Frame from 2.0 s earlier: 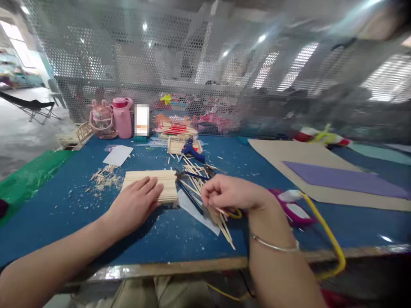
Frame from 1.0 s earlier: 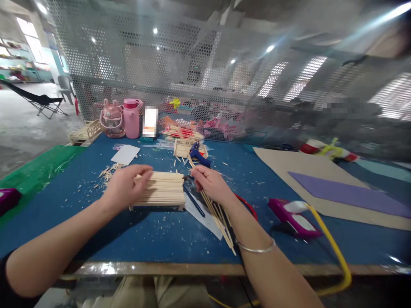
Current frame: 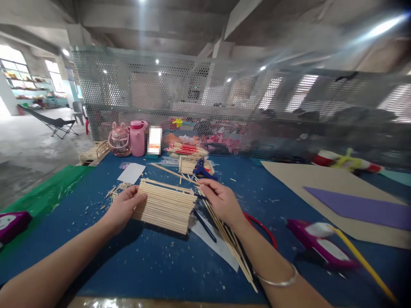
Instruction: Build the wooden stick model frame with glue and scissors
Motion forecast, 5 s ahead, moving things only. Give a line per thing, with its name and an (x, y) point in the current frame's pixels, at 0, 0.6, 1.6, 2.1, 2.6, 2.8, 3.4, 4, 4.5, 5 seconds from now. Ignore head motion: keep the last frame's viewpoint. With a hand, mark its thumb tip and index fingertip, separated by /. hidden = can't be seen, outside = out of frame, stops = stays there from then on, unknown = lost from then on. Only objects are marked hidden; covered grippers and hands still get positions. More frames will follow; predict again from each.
wooden stick model frame: (164, 206) (165, 206) (164, 205) (162, 206) (162, 207) (163, 207) (162, 207) (165, 198) (165, 197) (166, 207)
thin wooden stick: (175, 174) (169, 187) (167, 187) (168, 187) (167, 190) (167, 190) (168, 191) (172, 191) (173, 191) (166, 196)
right hand: (201, 185)/(196, 185) (197, 193)/(190, 194) (195, 194)/(188, 194) (198, 194)/(194, 196) (198, 198)/(194, 200) (199, 197)/(194, 200) (197, 199)/(194, 200) (199, 194)/(203, 194) (200, 194)/(206, 195) (190, 198)/(192, 195)

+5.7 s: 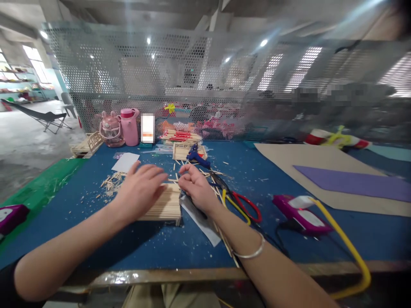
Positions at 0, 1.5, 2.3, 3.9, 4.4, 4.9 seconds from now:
thin wooden stick: (168, 180) (154, 187) (147, 172) (146, 192) (152, 187) (160, 188)
dark blue-handled cutting pliers: hidden (182, 154) (185, 173) (190, 166) (190, 183) (191, 190)
left hand: (159, 183)/(164, 177) (164, 185)/(168, 188) (152, 172)/(154, 182) (161, 185)/(162, 190) (155, 184)/(167, 171) (161, 189)/(170, 175)
right hand: (179, 179)/(181, 173) (196, 169)/(201, 184) (194, 191)/(179, 162) (187, 187)/(175, 172) (183, 186)/(194, 177) (170, 189)/(169, 197)

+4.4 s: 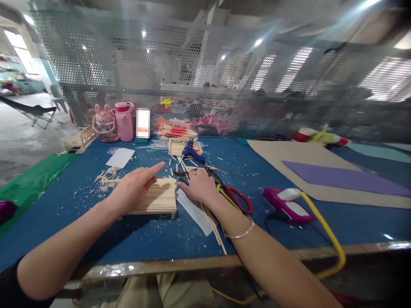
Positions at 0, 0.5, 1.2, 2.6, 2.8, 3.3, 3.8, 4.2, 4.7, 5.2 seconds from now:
wooden stick model frame: (152, 198) (152, 198) (147, 196) (149, 181) (148, 181) (148, 181) (148, 182) (152, 183) stops
thin wooden stick: (149, 181) (156, 181) (150, 173) (156, 164) stops
dark blue-handled cutting pliers: (186, 177) (188, 184) (191, 196) stops
left hand: (152, 177)/(164, 165) (158, 182)/(167, 169) (135, 178)/(134, 172) (132, 165)/(134, 163) stops
right hand: (179, 181)/(190, 171) (167, 182)/(166, 190) (175, 175)/(176, 180) (183, 163)/(179, 164) (181, 163)/(179, 166) (182, 165)/(179, 167) (179, 165)/(177, 169) (180, 166)/(177, 168) (184, 163)/(178, 167) (178, 164)/(177, 170)

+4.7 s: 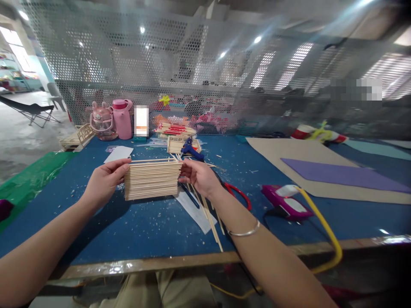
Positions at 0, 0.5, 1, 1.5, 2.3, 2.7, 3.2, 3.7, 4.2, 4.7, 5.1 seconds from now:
wooden stick model frame: (153, 180) (149, 181) (146, 193) (153, 199) stops
thin wooden stick: (155, 163) (154, 163) (150, 176) (153, 174) (137, 181) (137, 178) (140, 182) (146, 183) (148, 178) (144, 174) (144, 175)
dark blue-handled cutting pliers: (190, 194) (190, 194) (190, 194) (190, 194) (184, 178) (185, 169) (184, 142) (197, 150) (201, 149) (171, 167) (170, 169)
left hand: (131, 165)/(132, 161) (129, 163)/(130, 160) (131, 175)/(131, 172) (138, 171)/(142, 165) (159, 170)/(159, 174) (159, 170)/(160, 175) (163, 174)/(165, 178) (167, 180)/(166, 188) (160, 172)/(164, 175) (156, 165)/(158, 174) (155, 166)/(156, 177)
right hand: (182, 161)/(176, 165) (177, 162)/(175, 167) (171, 176)/(173, 184) (175, 172)/(176, 178) (187, 193)/(193, 194) (191, 179)/(189, 172) (185, 163)/(182, 172) (184, 176)/(187, 160) (195, 175)/(190, 146) (185, 186)/(170, 154) (184, 188)/(168, 155)

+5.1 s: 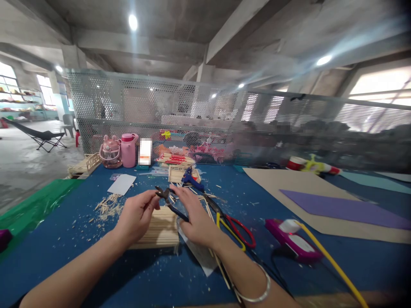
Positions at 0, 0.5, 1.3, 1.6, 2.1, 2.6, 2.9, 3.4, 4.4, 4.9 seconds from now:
dark blue-handled cutting pliers: (171, 201) (171, 204) (171, 203) (171, 202) (175, 201) (187, 204) (196, 211) stops
red and yellow handled scissors: (225, 221) (225, 221) (225, 221) (225, 221) (225, 221) (225, 221) (225, 221) (225, 220) (217, 217) (205, 196)
left hand: (157, 197)/(158, 208) (158, 200)/(158, 210) (159, 199)/(156, 214) (158, 199)/(156, 216) (159, 198)/(158, 210) (159, 199)/(164, 199) (158, 200)/(162, 198) (160, 204)/(163, 202) (160, 203)/(164, 204) (158, 199)/(162, 197)
right hand: (184, 221)/(169, 187) (182, 223)/(168, 186) (181, 223)/(167, 191) (181, 217)/(171, 188) (179, 223)/(161, 197) (188, 216)/(191, 205) (202, 195)/(202, 197) (225, 227)/(223, 217) (226, 225)/(220, 211) (202, 203)/(197, 190)

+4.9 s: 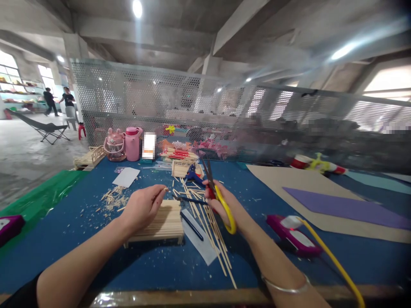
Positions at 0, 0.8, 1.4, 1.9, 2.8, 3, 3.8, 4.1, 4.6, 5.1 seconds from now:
red and yellow handled scissors: (215, 190) (181, 209) (180, 212) (182, 212) (197, 207) (188, 210) (190, 212) (190, 213) (188, 213) (209, 202)
left hand: (164, 191)/(167, 190) (160, 192)/(164, 189) (164, 195)/(167, 195) (165, 196)/(168, 197) (164, 192)/(166, 189) (163, 194)/(168, 192) (165, 198)/(172, 197) (165, 199)/(171, 197) (165, 197)/(170, 194) (161, 191)/(163, 187)
right hand: (206, 198)/(202, 184) (164, 221)/(169, 194) (164, 224)/(168, 194) (167, 220)/(169, 198) (173, 209)/(178, 190) (166, 219)/(172, 195) (165, 225)/(172, 194) (167, 224)/(171, 196) (168, 220)/(170, 199) (192, 199)/(193, 191)

